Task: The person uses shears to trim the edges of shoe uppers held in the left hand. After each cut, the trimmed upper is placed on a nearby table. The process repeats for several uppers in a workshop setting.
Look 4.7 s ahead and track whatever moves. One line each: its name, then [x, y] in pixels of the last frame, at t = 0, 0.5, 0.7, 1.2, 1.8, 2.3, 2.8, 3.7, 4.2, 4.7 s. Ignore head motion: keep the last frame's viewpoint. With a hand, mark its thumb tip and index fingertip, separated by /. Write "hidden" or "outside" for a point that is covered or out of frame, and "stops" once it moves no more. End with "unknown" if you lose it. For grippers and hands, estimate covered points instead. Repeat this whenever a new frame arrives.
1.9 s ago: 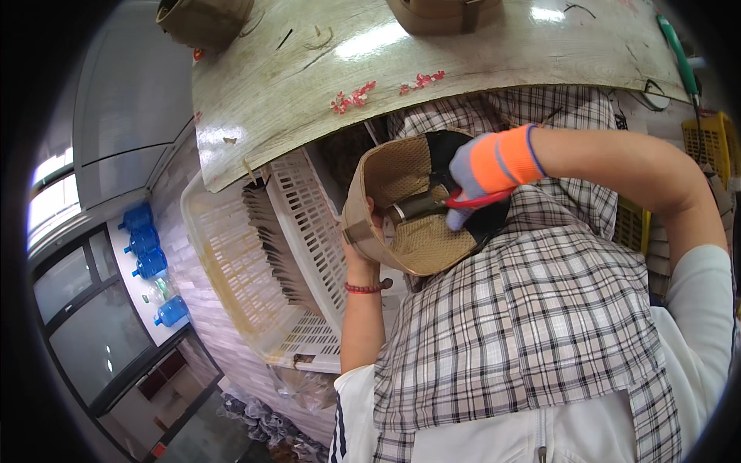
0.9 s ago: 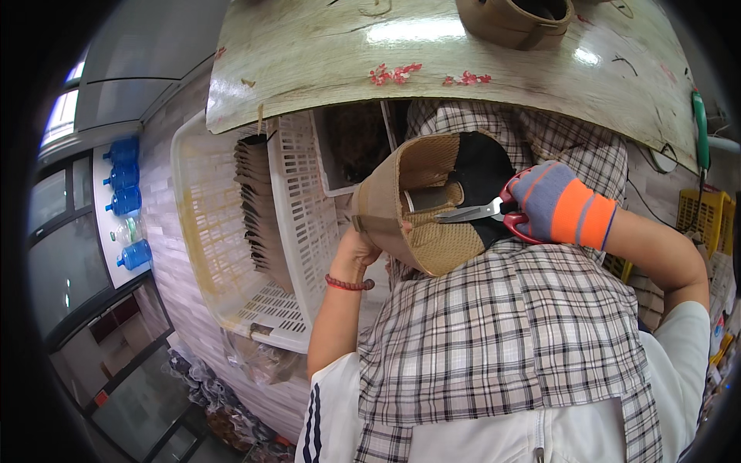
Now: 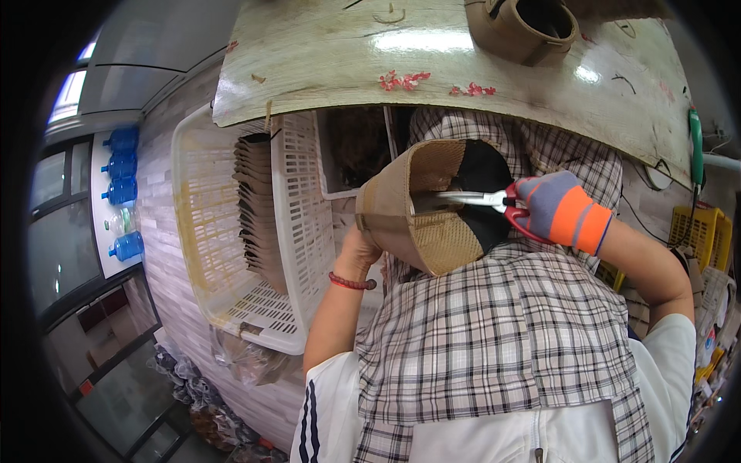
red-handled shears: [498, 200] [504, 166] [505, 165] [506, 166] [504, 169] [545, 166] [532, 172] [537, 172] [530, 175] [490, 185]
tan shoe upper: [428, 207] [433, 184] [434, 182] [436, 183] [433, 179] [417, 17] [516, 18] stops
tan shoe upper: outside outside outside outside outside outside outside hidden [430, 193] [435, 197]
left hand: [399, 222]/[393, 199] [413, 172]/[406, 155] [410, 175]/[409, 159] [416, 170]/[410, 155] [405, 171]/[405, 156] outside [544, 9]/[560, 9] unknown
right hand: [509, 213]/[516, 196] [522, 177]/[523, 158] [523, 171]/[525, 153] [523, 173]/[525, 156] [500, 183]/[512, 181] [546, 180]/[550, 172] [537, 187]/[542, 175] [539, 191]/[547, 178] [542, 189]/[545, 168] [510, 192]/[509, 174]

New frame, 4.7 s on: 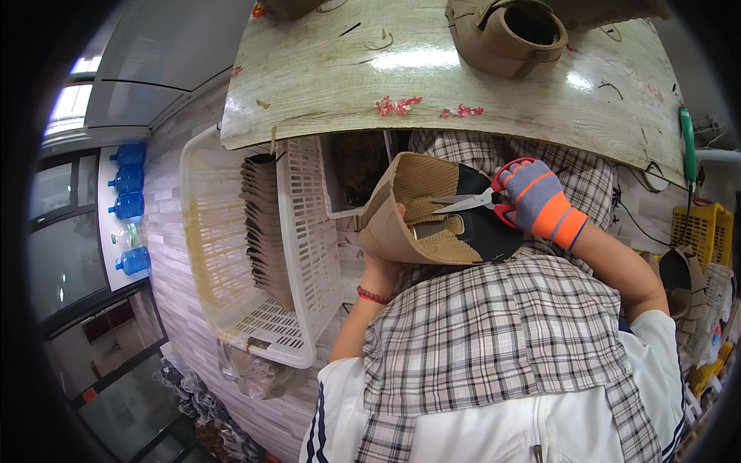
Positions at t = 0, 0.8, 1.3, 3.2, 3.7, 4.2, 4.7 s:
red-handled shears: [485, 199] [472, 195] [468, 193] [491, 232] [497, 220] [452, 223] [478, 202]
tan shoe upper: [434, 213] [435, 219] [433, 222] [426, 217] [425, 220] [415, 219] [434, 218]
left hand: [401, 212]/[394, 195] [391, 206]/[393, 185] [386, 204]/[400, 187] [401, 244]/[395, 223] [400, 248]/[393, 233] [389, 247]/[393, 233] [400, 236]/[402, 225]
right hand: [504, 205]/[503, 188] [491, 199]/[490, 179] [488, 197]/[487, 181] [507, 240]/[508, 221] [511, 231]/[514, 213] [471, 230]/[470, 213] [493, 213]/[496, 194]

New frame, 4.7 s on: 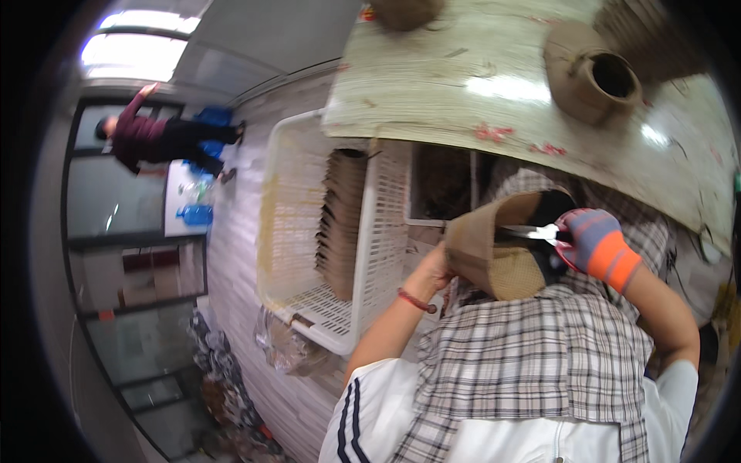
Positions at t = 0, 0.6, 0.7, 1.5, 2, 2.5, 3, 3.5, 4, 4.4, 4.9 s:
red-handled shears: [548, 234] [564, 242] [560, 241] [558, 242] [557, 237] [548, 252] [544, 251] [527, 253] [531, 252] [554, 239] [542, 230]
tan shoe upper: [505, 243] [514, 251] [513, 248] [514, 243] [498, 250] [493, 251] [495, 246] [493, 246] [494, 243] [500, 223] [498, 232]
left hand: [472, 250]/[476, 241] [471, 241]/[482, 238] [470, 242]/[481, 239] [475, 237]/[488, 234] [460, 249]/[473, 242] [472, 268]/[475, 250] [474, 267]/[478, 249] [469, 266]/[469, 248] [468, 258]/[472, 243] [473, 204]/[478, 187] [470, 204]/[475, 190]
right hand: [558, 246]/[564, 230] [577, 253]/[579, 234] [574, 254]/[577, 236] [571, 256]/[575, 239] [573, 253]/[575, 232] [563, 266]/[565, 240] [550, 281]/[567, 243] [527, 288]/[558, 261] [540, 280]/[563, 263] [567, 223]/[566, 282] [545, 233]/[568, 262]

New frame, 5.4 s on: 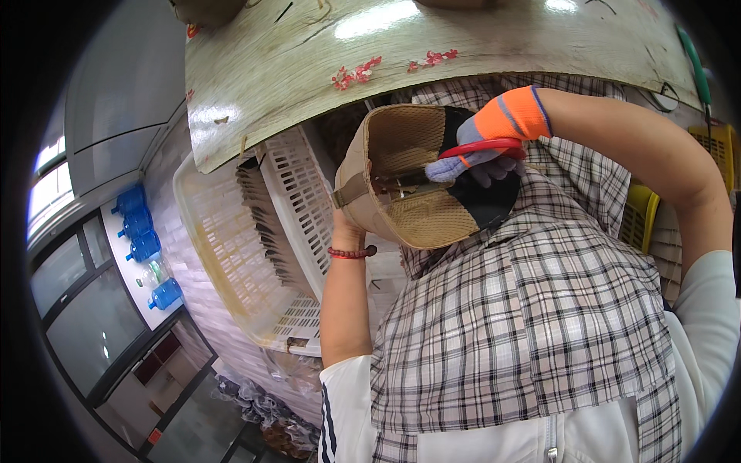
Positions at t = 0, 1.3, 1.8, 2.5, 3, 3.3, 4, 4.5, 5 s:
red-handled shears: [440, 162] [517, 168] [524, 155] [522, 153] [547, 125] [495, 137] [487, 138] [446, 143] [445, 145]
tan shoe upper: [415, 177] [298, 165] outside stops
tan shoe upper: [210, 12] [210, 12] [210, 12] outside [428, 179] [434, 176] [431, 175] [424, 172] [424, 172]
left hand: [363, 168]/[371, 150] [235, 152]/[241, 114] outside unknown
right hand: [449, 170]/[490, 186] [519, 203]/[530, 179] [521, 175]/[529, 172] [521, 175]/[529, 170] [556, 153]/[558, 121] [516, 145]/[513, 122] [508, 142]/[502, 120] [477, 139]/[465, 122] [474, 145]/[465, 125]

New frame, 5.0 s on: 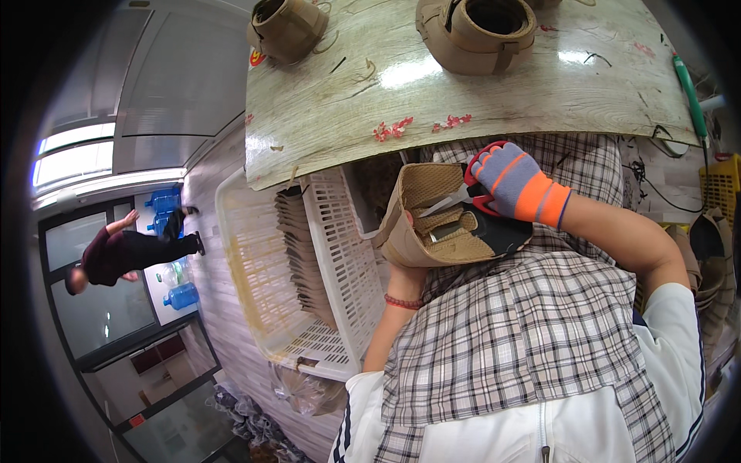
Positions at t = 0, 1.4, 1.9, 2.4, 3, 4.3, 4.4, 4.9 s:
red-handled shears: [461, 194] [463, 235] [500, 239] [509, 238] [510, 229] [491, 231] [490, 234] [476, 240]
tan shoe upper: [443, 218] [443, 241] stops
left hand: [403, 215]/[409, 197] [415, 265]/[421, 254] [420, 267]/[420, 248] [417, 265]/[417, 252] [420, 265]/[419, 252] [427, 269]/[426, 249] stops
right hand: [485, 195]/[478, 178] [483, 231]/[479, 215] [517, 238]/[514, 222] [525, 237]/[523, 220] [527, 230]/[520, 210] [506, 245]/[513, 218] [504, 250]/[515, 223] [489, 271]/[511, 229]

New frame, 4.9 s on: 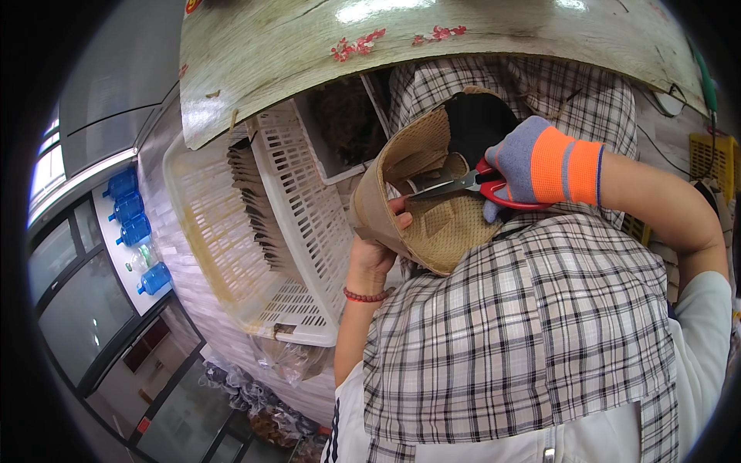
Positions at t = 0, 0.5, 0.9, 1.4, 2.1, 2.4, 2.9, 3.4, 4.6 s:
red-handled shears: [469, 182] [460, 185] [469, 157] [451, 154] [501, 151] [484, 138] [505, 127] [504, 110] [519, 94]
tan shoe upper: [428, 185] [426, 183] [422, 181] [422, 177] [426, 168] [428, 169] [425, 156] [424, 151] outside
left hand: [407, 219]/[405, 199] [403, 218]/[398, 201] [362, 175]/[366, 156] [367, 168]/[370, 151] [379, 151]/[382, 132] [378, 148]/[378, 128] [385, 152]/[380, 128] [375, 149]/[385, 132] unknown
right hand: [488, 222]/[510, 169] [485, 217]/[502, 171] [471, 171]/[516, 178] [458, 174]/[499, 172] [516, 131]/[533, 193] [490, 137]/[520, 167] [518, 151]/[518, 119] [521, 121]/[522, 101] [531, 104]/[535, 90]

